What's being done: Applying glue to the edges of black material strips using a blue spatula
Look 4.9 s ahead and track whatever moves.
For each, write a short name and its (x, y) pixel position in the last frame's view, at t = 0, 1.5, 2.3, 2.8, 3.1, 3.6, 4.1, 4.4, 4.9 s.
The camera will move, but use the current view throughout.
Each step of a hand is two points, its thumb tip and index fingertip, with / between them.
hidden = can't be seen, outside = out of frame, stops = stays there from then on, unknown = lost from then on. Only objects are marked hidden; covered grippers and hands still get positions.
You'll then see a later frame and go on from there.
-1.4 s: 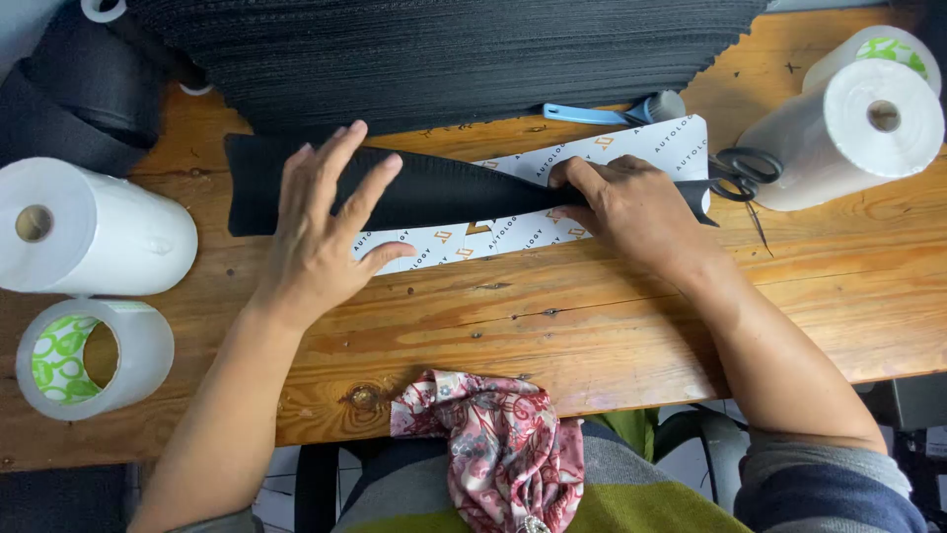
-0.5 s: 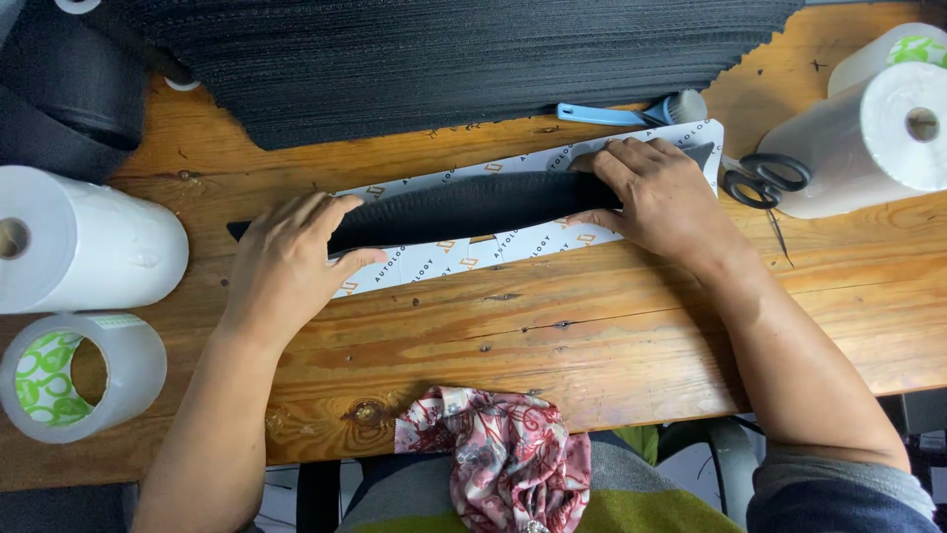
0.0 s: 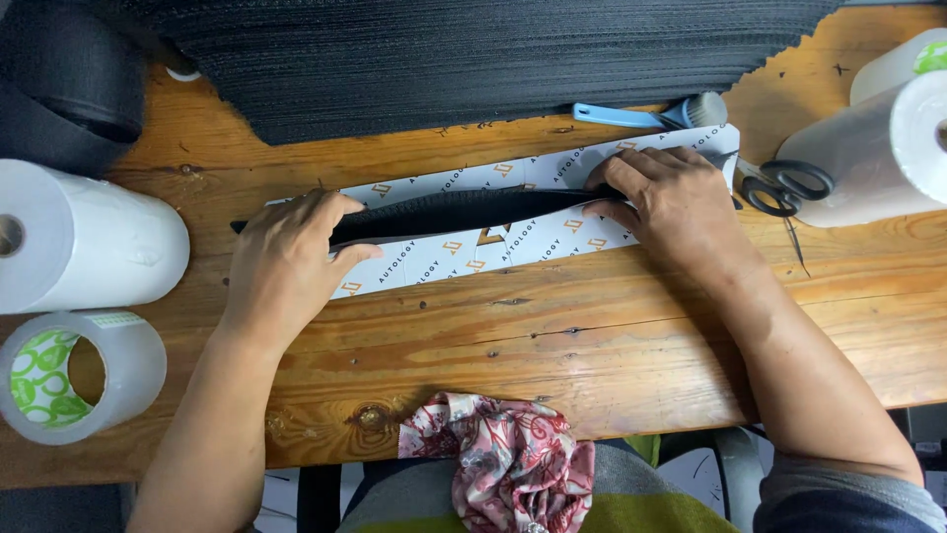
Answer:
black fabric strip: (481, 209) (498, 212) (493, 215) (482, 211) (482, 215) (492, 227) (483, 231) (455, 254) (454, 260)
white printed backing card: (506, 222) (506, 222) (506, 222) (506, 222) (506, 222) (520, 248) (510, 242) (500, 263) (506, 266)
black-handled scissors: (756, 178) (788, 171) (763, 169) stops
left hand: (369, 249)/(353, 207) (348, 241)/(320, 218) (360, 272)/(351, 188) (361, 302)/(360, 196) (403, 332)/(419, 204) (388, 306)/(414, 222) (473, 308)/(472, 208) (547, 314)/(560, 226) (535, 301)/(547, 229)
right hand: (590, 205)/(603, 184) (639, 209)/(650, 174) (630, 239)/(640, 163) (602, 284)/(581, 163) (596, 279)/(569, 185) (610, 272)/(577, 194) (601, 280)/(564, 203) (576, 296)/(544, 208) (678, 174)/(674, 163)

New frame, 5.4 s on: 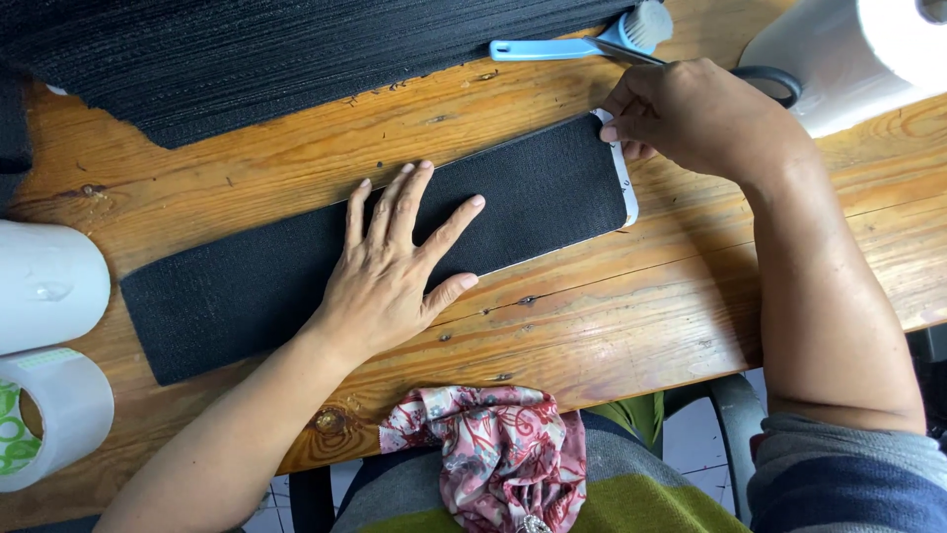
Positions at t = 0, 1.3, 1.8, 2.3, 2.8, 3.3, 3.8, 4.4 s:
white printed backing card: (392, 246) (382, 252) (382, 255) stops
blue plastic brush: (582, 47) (583, 58) outside (682, 38) (587, 117) (624, 67) (609, 85) (610, 86)
black-handled scissors: (718, 80) (718, 80) (781, 102) (711, 130) (723, 97) stops
right hand: (607, 131)/(614, 130) (566, 88)/(559, 51) (653, 34)/(672, 12) outside/(681, 20) (631, 91)/(587, 142) (595, 126)/(592, 101) (590, 139)/(593, 131) (584, 131)/(591, 124)

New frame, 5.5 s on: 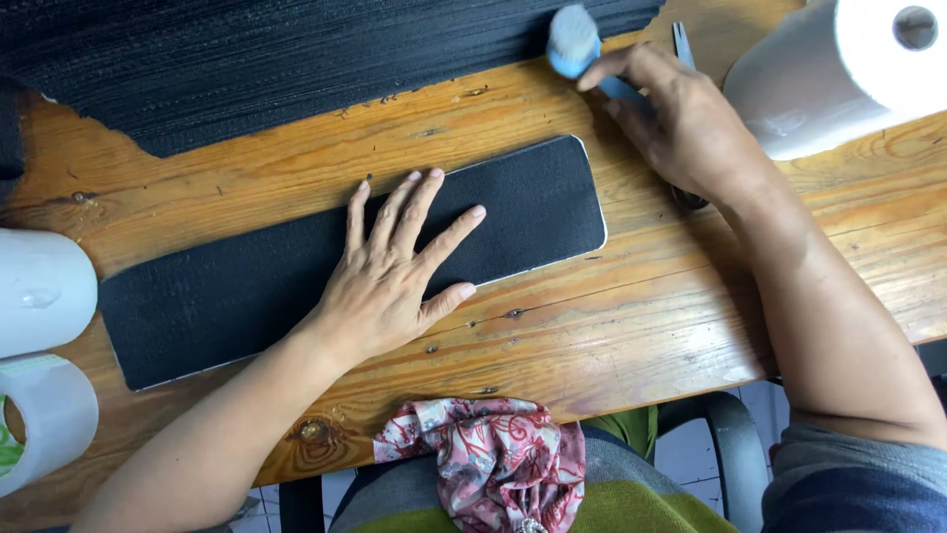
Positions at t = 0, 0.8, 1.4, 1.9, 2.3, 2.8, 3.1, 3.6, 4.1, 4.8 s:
blue plastic brush: (610, 81) (574, 107) (583, 97) (597, 126) (642, 91) (602, 164) (623, 97) (611, 158) (616, 161) (592, 101)
right hand: (612, 104)/(590, 83) (590, 129)/(586, 102) (602, 118)/(599, 85) (633, 149)/(610, 124) (674, 44)/(644, 64) (603, 149)/(587, 160) (639, 70)/(619, 82) (613, 144)/(599, 160) (613, 138)/(601, 161) (603, 79)/(585, 89)

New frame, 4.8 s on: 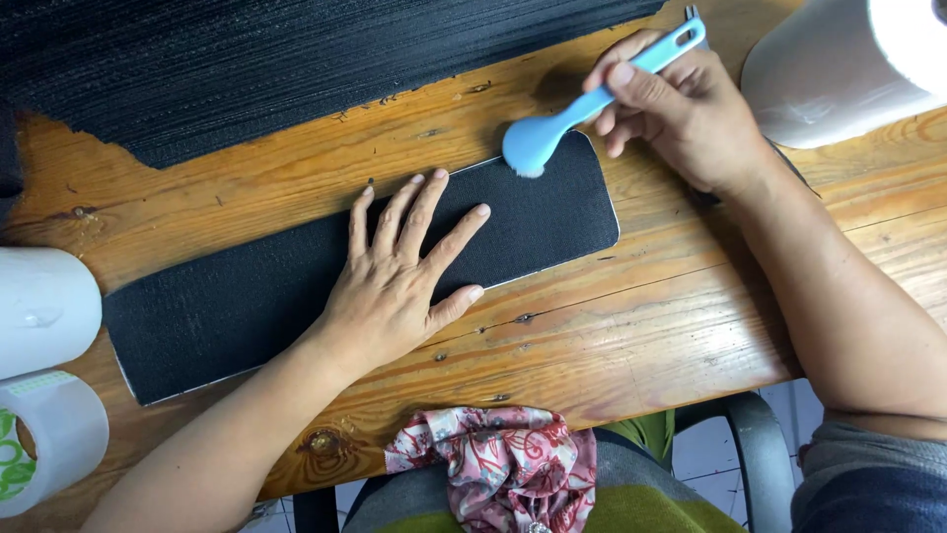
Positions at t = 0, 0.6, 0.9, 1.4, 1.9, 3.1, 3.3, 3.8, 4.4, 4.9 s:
black fabric strip: (364, 264) (366, 265) (364, 266) (366, 266) (366, 264) (367, 263) (367, 262) (368, 263) (371, 265) (390, 256)
white printed backing card: (367, 266) (369, 268) (367, 269) (369, 269) (369, 267) (370, 266) (370, 265) (371, 266) (374, 268) (393, 259)
blue plastic brush: (599, 98) (537, 141) (626, 77) (631, 103) (634, 152) (598, 163) (622, 86) (593, 147) (595, 116) (597, 93)
left hand: (480, 287)/(487, 209) (479, 288)/(486, 210) (480, 289)/(485, 210) (479, 288)/(486, 210) (479, 290)/(486, 209) (480, 289)/(485, 212) (482, 288)/(487, 209) (484, 286)/(486, 208) (486, 287)/(488, 209) (519, 275)/(472, 160)
right hand: (610, 73)/(591, 84) (538, 133)/(517, 136) (636, 42)/(620, 61) (637, 80)/(620, 92) (631, 130)/(621, 146) (594, 142)/(584, 164) (625, 69)/(602, 88) (587, 130)/(574, 147) (594, 90)/(581, 113) (607, 62)/(586, 81)

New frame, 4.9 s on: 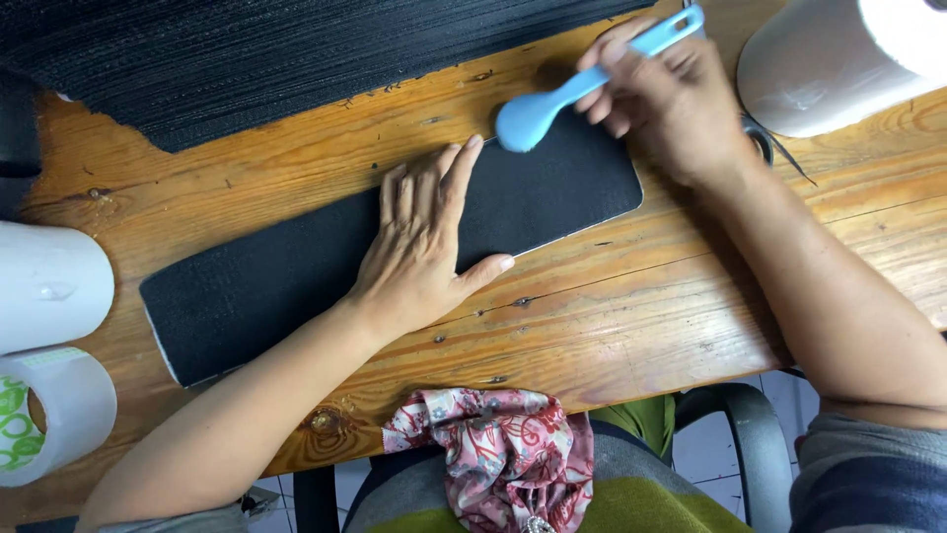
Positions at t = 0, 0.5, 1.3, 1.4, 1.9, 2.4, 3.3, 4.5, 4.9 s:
black fabric strip: (392, 237) (402, 234) (421, 228) (418, 225) (414, 226) (411, 227) (409, 228) (452, 215) (447, 215)
white printed backing card: (395, 240) (405, 237) (424, 231) (420, 229) (416, 229) (414, 230) (411, 231) (455, 218) (450, 218)
blue plastic brush: (595, 78) (544, 129) (585, 86) (585, 121) (596, 143) (617, 84) (589, 72) (574, 102) (562, 98)
left hand: (518, 258)/(473, 143) (528, 254)/(477, 131) (437, 280)/(427, 193) (437, 277)/(429, 192) (436, 275)/(424, 191) (436, 278)/(426, 194) (436, 277)/(426, 192) (492, 254)/(460, 155) (492, 256)/(446, 144)
right hand: (604, 47)/(584, 67) (541, 115)/(522, 128) (592, 48)/(576, 72) (583, 92)/(576, 110) (590, 130)/(580, 144) (626, 51)/(608, 74) (600, 42)/(578, 57) (580, 79)/(572, 90) (570, 85)/(571, 83)

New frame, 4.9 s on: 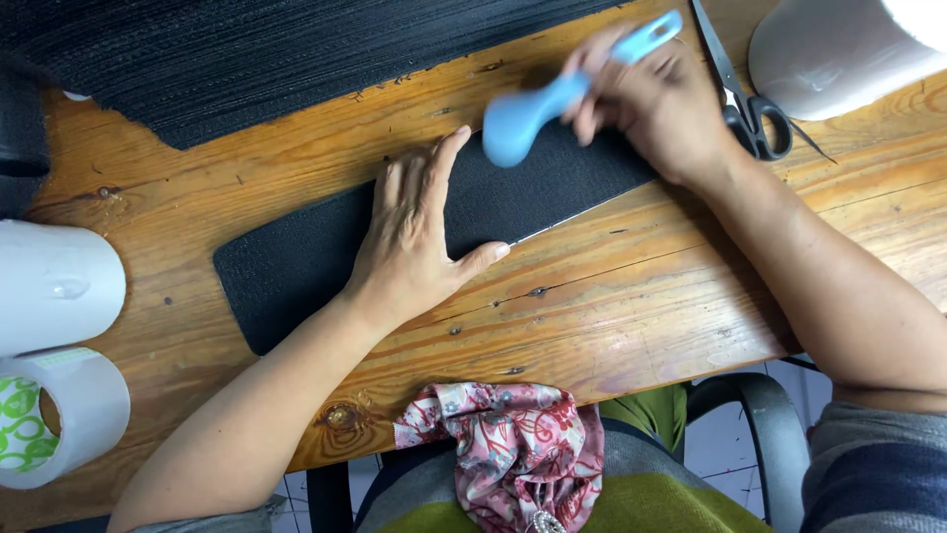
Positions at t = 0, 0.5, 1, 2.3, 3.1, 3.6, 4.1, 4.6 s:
blue plastic brush: (579, 84) (546, 85) (555, 78) (552, 77) (531, 89) (503, 163) (496, 144) (504, 106)
left hand: (508, 246)/(462, 133) (513, 248)/(456, 129) (431, 283)/(393, 180) (415, 281)/(410, 203) (419, 279)/(411, 201) (419, 280)/(409, 202) (422, 279)/(412, 201) (426, 280)/(390, 175)
right hand: (587, 71)/(587, 69) (543, 58)/(531, 76) (559, 43)/(547, 64) (577, 32)/(544, 62) (553, 64)/(527, 75) (524, 144)/(512, 152) (518, 128)/(497, 132) (526, 92)/(505, 90)

